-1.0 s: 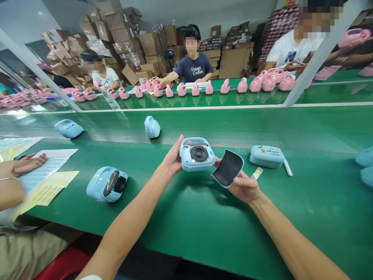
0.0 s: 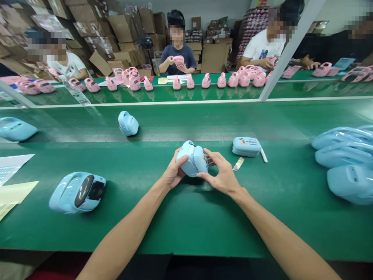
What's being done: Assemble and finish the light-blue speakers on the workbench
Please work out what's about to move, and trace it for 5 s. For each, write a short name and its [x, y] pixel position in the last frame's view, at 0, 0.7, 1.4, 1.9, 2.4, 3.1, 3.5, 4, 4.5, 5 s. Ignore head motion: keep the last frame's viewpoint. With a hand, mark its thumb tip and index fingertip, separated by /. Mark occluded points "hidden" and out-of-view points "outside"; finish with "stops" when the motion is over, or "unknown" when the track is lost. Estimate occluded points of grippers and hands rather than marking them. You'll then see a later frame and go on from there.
light-blue speaker with handle: [188, 158] [192, 164] [192, 166] [192, 167] [192, 167] [190, 166] [191, 163] [193, 164] [194, 168] [193, 168]
light-blue Mickey front cover: [200, 160] [202, 165] [201, 167] [201, 168] [201, 168] [185, 169] [183, 164] [197, 165] [204, 171] [202, 169]
left hand: [188, 156]/[187, 146] [194, 161]/[197, 153] [197, 166]/[193, 151] [197, 164]/[194, 153] [197, 161]/[196, 155] [175, 162]/[191, 146] [176, 154]/[196, 150] [191, 158]/[194, 154] [196, 162]/[196, 154] [197, 165]/[194, 154]
right hand: [195, 175]/[201, 148] [195, 185]/[199, 152] [195, 190]/[195, 159] [194, 190]/[193, 158] [194, 189]/[193, 158] [195, 188]/[205, 152] [200, 182]/[205, 151] [193, 192]/[196, 153] [196, 191]/[195, 157] [194, 192]/[196, 155]

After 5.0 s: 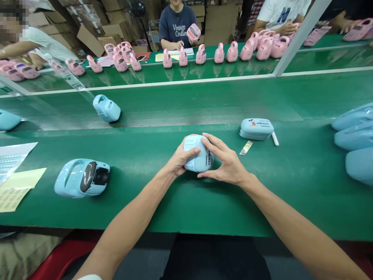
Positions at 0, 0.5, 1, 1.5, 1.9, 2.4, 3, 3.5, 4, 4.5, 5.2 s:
light-blue speaker with handle: [196, 152] [197, 153] [195, 153] [197, 151] [205, 149] [206, 150] [201, 142] [194, 142] [195, 154] stops
light-blue Mickey front cover: [206, 154] [209, 154] [206, 155] [204, 152] [202, 163] [204, 164] [197, 151] [194, 144] [205, 157] stops
left hand: [201, 149]/[198, 138] [204, 149]/[199, 139] [204, 150]/[198, 138] [198, 149]/[196, 132] [204, 158]/[200, 136] [207, 157]/[202, 138] [191, 138]/[193, 136] [184, 136]/[190, 131] [197, 137]/[202, 142] [200, 139]/[201, 142] [196, 139]/[199, 140]
right hand: [198, 177]/[200, 138] [201, 176]/[199, 140] [197, 179]/[198, 140] [205, 156]/[209, 127] [202, 161]/[209, 137] [203, 160]/[211, 139] [209, 154]/[212, 125] [203, 154]/[208, 134] [200, 174]/[193, 150] [200, 180]/[193, 150] [200, 172]/[193, 155]

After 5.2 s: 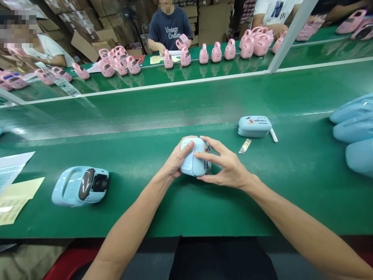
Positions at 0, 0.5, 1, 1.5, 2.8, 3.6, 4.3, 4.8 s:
light-blue speaker with handle: [194, 156] [194, 156] [193, 155] [193, 156] [202, 149] [201, 143] [205, 144] [215, 154]
light-blue Mickey front cover: [204, 158] [204, 157] [204, 157] [204, 158] [199, 162] [199, 156] [207, 159] [219, 165]
left hand: [194, 141]/[197, 141] [192, 140]/[196, 139] [198, 151]/[195, 139] [201, 152]/[196, 140] [201, 157]/[197, 135] [193, 146]/[194, 135] [204, 160]/[195, 134] [219, 172]/[214, 145]
right hand: [200, 173]/[191, 157] [201, 173]/[193, 157] [198, 178]/[197, 142] [199, 179]/[194, 145] [202, 162]/[208, 130] [206, 156]/[205, 135] [212, 158]/[209, 135] [243, 143]/[244, 142]

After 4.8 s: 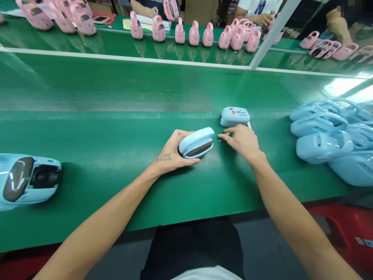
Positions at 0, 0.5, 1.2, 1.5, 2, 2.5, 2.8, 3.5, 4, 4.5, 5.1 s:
light-blue Mickey front cover: [200, 154] [200, 153] hidden hidden hidden hidden hidden [196, 154] [196, 154] [196, 154] [193, 158]
small blade with yellowish wrap: [222, 138] [224, 136] [204, 159] [203, 158] [200, 159] [197, 162] [237, 137] [231, 141] stops
left hand: [200, 162]/[196, 134] [199, 159]/[197, 133] [202, 163]/[200, 134] [202, 163]/[200, 135] [200, 162]/[200, 135] [200, 163]/[201, 134] [200, 163]/[199, 134] [196, 161]/[192, 131] [169, 126]/[187, 132] stops
right hand: [222, 134]/[223, 134] [228, 141]/[225, 133] [197, 159]/[196, 163] [198, 157]/[194, 162] [198, 157]/[193, 162] [199, 161]/[191, 168] [229, 142]/[236, 131] [215, 128]/[196, 132] [212, 127]/[198, 135] [223, 123]/[192, 132] [216, 121]/[192, 133]

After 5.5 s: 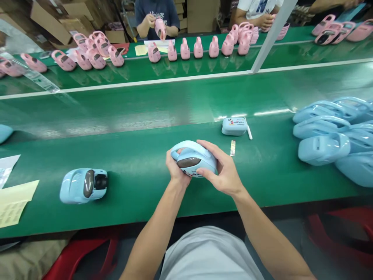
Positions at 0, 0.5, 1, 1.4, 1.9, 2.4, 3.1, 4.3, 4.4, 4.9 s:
light-blue speaker with handle: [194, 159] [200, 158] [197, 170] [205, 170] [211, 168] [211, 168] [212, 162] [206, 157] [205, 156] [177, 105]
light-blue Mickey front cover: [195, 171] [203, 169] hidden hidden hidden hidden hidden hidden hidden [181, 111]
small blade with yellowish wrap: [233, 148] [233, 148] [233, 145] [232, 147] [223, 183] [218, 182] [235, 150] stops
left hand: [172, 146]/[184, 153] [170, 141]/[189, 145] [208, 187]/[202, 164] [215, 189]/[207, 163] [214, 185]/[211, 163] [214, 185]/[211, 163] [212, 177]/[214, 160] [209, 169]/[202, 149] [210, 169]/[200, 147] [190, 108]/[176, 104]
right hand: [195, 172]/[197, 143] [196, 173]/[200, 144] [229, 147]/[231, 142] [229, 152]/[230, 152] [218, 181]/[212, 185] [216, 179]/[211, 185] [237, 151]/[244, 139] [224, 146]/[207, 148] [231, 144]/[210, 144] [238, 169]/[234, 168]

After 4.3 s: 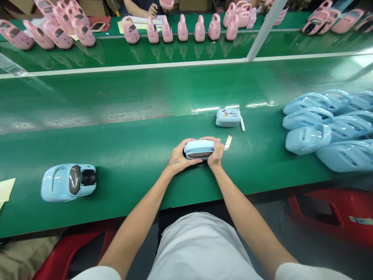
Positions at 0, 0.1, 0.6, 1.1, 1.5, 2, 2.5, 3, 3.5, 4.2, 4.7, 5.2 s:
light-blue speaker with handle: [199, 149] [198, 148] [171, 93] [156, 92] stops
light-blue Mickey front cover: hidden hidden [175, 100] [161, 98] stops
light-blue speaker with handle: [308, 138] [308, 138] [308, 138] [308, 138] [302, 137] [194, 159] [174, 154] [179, 155] [181, 158] [184, 159] [189, 159] [190, 164]
light-blue Mickey front cover: [228, 115] [228, 115] [228, 115] [228, 115] [228, 115] [228, 115] [223, 112] [208, 146] [193, 160] [196, 160] [190, 161] [191, 168]
left hand: [202, 161]/[195, 141] [203, 161]/[194, 140] [183, 98]/[167, 93] [173, 96]/[149, 88] [185, 146]/[178, 138] [194, 165]/[191, 146] [160, 153]/[170, 145] [174, 156]/[176, 143] [185, 163]/[179, 142] [189, 163]/[178, 141] [181, 156]/[186, 148] [183, 166]/[186, 141]
right hand: [217, 138]/[200, 140] [224, 136]/[203, 136] [230, 160]/[226, 159] [272, 149]/[266, 146] [309, 130]/[312, 122] [216, 131]/[214, 123] [225, 123]/[220, 110] [212, 145]/[200, 141] [185, 171]/[191, 145] [184, 173]/[190, 145] [191, 176]/[189, 147] [194, 195]/[194, 153]

